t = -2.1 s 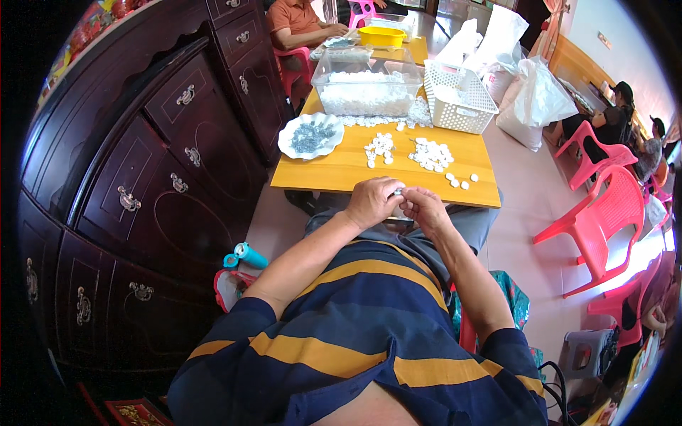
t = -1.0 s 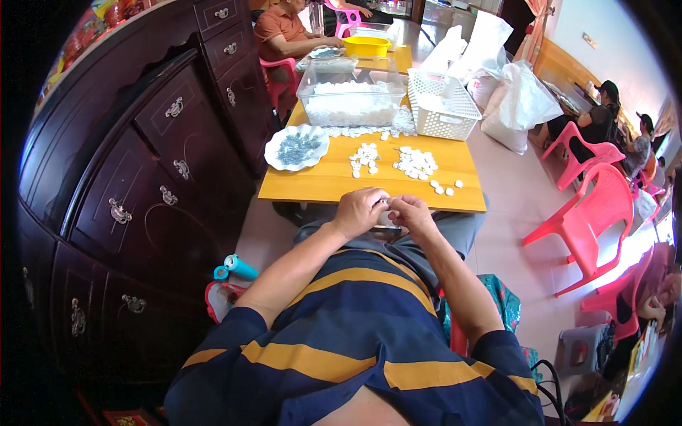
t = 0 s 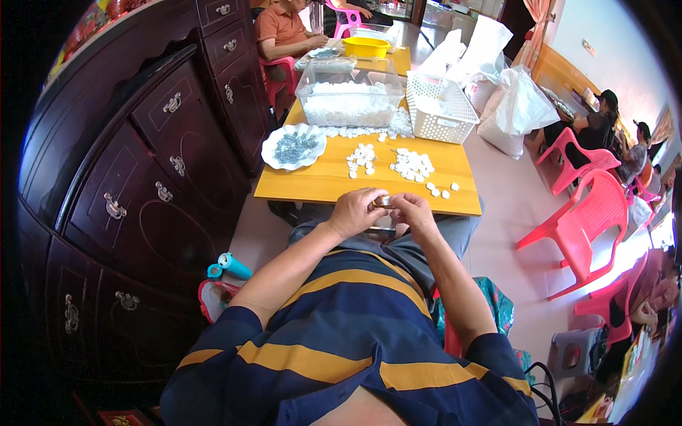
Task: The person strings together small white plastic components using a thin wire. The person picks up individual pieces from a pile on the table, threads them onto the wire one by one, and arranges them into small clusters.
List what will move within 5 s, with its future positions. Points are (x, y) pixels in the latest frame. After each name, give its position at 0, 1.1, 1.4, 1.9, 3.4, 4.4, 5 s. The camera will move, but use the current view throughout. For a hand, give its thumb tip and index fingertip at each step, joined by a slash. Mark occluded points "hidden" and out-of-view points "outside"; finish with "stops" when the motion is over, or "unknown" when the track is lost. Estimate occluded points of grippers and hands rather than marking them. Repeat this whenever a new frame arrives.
white plastic cord-lock housing: (384, 200) hidden hidden (443, 187) stops
left hand: (386, 207)/(384, 198) (352, 183)/(351, 182) (353, 185)/(352, 184) (353, 185)/(352, 184) (358, 183)/(357, 180) (336, 167)/(336, 171) (339, 171)/(338, 173)
right hand: (393, 199)/(390, 203) (443, 173)/(446, 174) (401, 168)/(403, 166) (376, 165)/(376, 163) (384, 174)/(387, 175) (358, 175)/(357, 171) (357, 172)/(355, 171)

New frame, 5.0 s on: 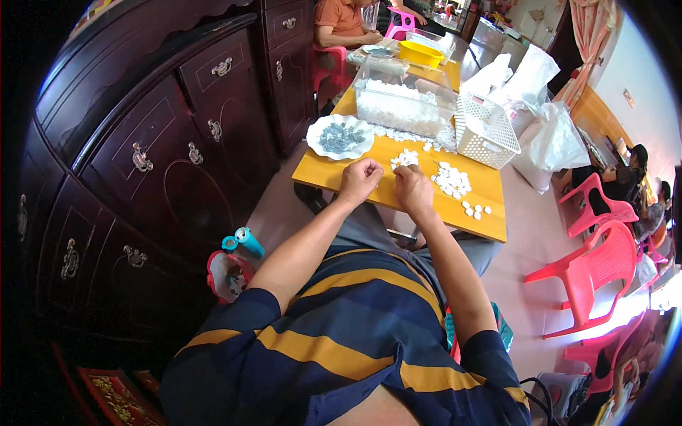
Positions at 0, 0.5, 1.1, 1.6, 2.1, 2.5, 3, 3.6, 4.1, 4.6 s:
left hand: (381, 171)/(380, 173) (381, 171)/(379, 172) (394, 175)/(392, 176) (407, 189)/(406, 191) (406, 193)/(405, 194) (405, 193)/(405, 194) (404, 193)/(403, 195) (404, 194)/(404, 194) (404, 194)/(403, 194) (393, 180)/(394, 179)
right hand: (398, 176)/(396, 174) (396, 180)/(398, 178) (405, 177)/(405, 182) (414, 196)/(410, 198) (414, 197)/(411, 199) (415, 198)/(413, 200) (415, 199)/(412, 201) (414, 200)/(412, 201) (410, 199)/(409, 202) (416, 195)/(415, 199)

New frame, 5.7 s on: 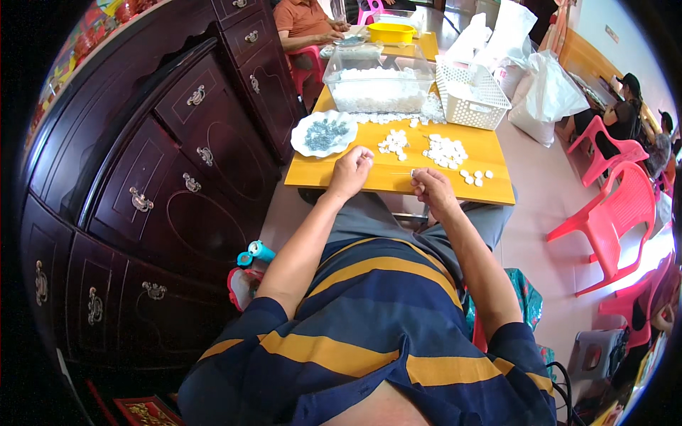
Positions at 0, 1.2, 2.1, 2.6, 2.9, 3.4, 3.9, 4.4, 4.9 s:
white plastic cord-lock plunger: (412, 173) (415, 177) (439, 181) (432, 173) (425, 177) (421, 175) (415, 176) stops
white plastic cord-lock housing: hidden (393, 182) (399, 177) (404, 171) (402, 170) (401, 173) (404, 174) stops
left hand: (370, 161)/(369, 157) (394, 188)/(393, 178) (400, 182)/(402, 173) (404, 176)/(404, 168) (404, 172)/(404, 168) (402, 179)/(403, 170) (406, 181)/(404, 169) stops
right hand: (417, 173)/(415, 176) (419, 176)/(415, 181) (442, 181)/(440, 182) (436, 172)/(432, 176) (428, 175)/(425, 178) (425, 174)/(421, 177) (419, 175)/(416, 180) stops

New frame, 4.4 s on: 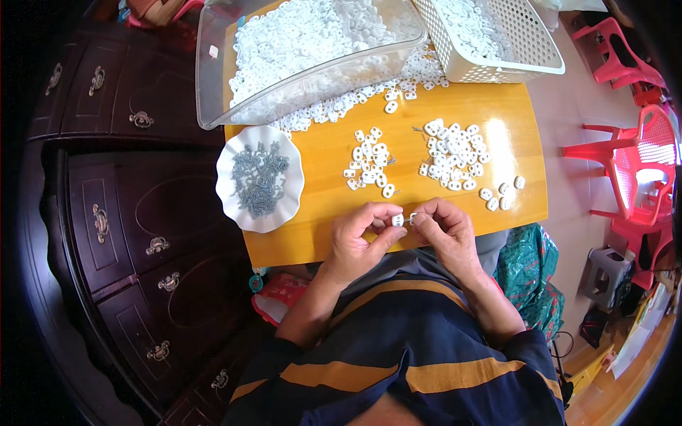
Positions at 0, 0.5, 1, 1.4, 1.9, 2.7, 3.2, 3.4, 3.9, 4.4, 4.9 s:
white plastic cord-lock housing: (397, 220) (400, 221) (407, 221) (410, 214) (408, 217) (412, 222) (444, 215) (470, 213) (491, 199) hidden hidden
left hand: (403, 230)/(397, 211) (405, 230)/(399, 212) (410, 232)/(409, 215) (421, 231)/(417, 197) (413, 223)/(414, 201) (415, 225)/(420, 207) (386, 214)/(387, 194) (369, 208)/(368, 197) (397, 200)/(399, 189) (395, 202)/(393, 200) (355, 221)/(354, 220)
right hand: (417, 217)/(415, 221) (418, 215)/(416, 221) (416, 219)/(410, 221) (416, 214)/(408, 216) (422, 208)/(409, 217) (425, 217)/(413, 225) (453, 210)/(446, 218) (480, 208)/(477, 216) (503, 192)/(505, 197) (449, 188)/(453, 186) (422, 173)/(425, 169)

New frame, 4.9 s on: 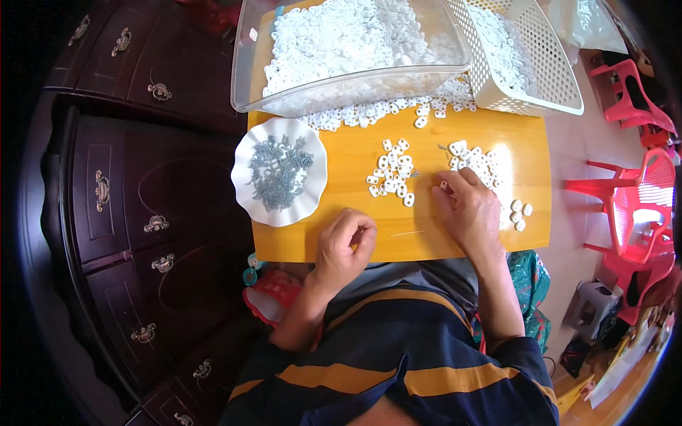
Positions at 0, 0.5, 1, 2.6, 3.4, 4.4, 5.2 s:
white plastic cord-lock plunger: (443, 185) (448, 185) hidden (422, 225) (422, 228) (444, 217) (444, 216)
small metal spring: hidden hidden hidden (413, 227) (418, 227) (435, 217) (435, 216)
left hand: (371, 227)/(370, 226) (381, 222)/(381, 220) (384, 224)/(384, 219) (413, 228)/(414, 218) (415, 229)/(417, 222) (402, 218)/(407, 195) (413, 207)/(411, 194)
right hand: (440, 190)/(444, 186) (446, 188)/(448, 181) (446, 194)/(449, 190) (428, 224)/(422, 223) (423, 232)/(420, 227) (443, 220)/(442, 214) (444, 218)/(441, 214)

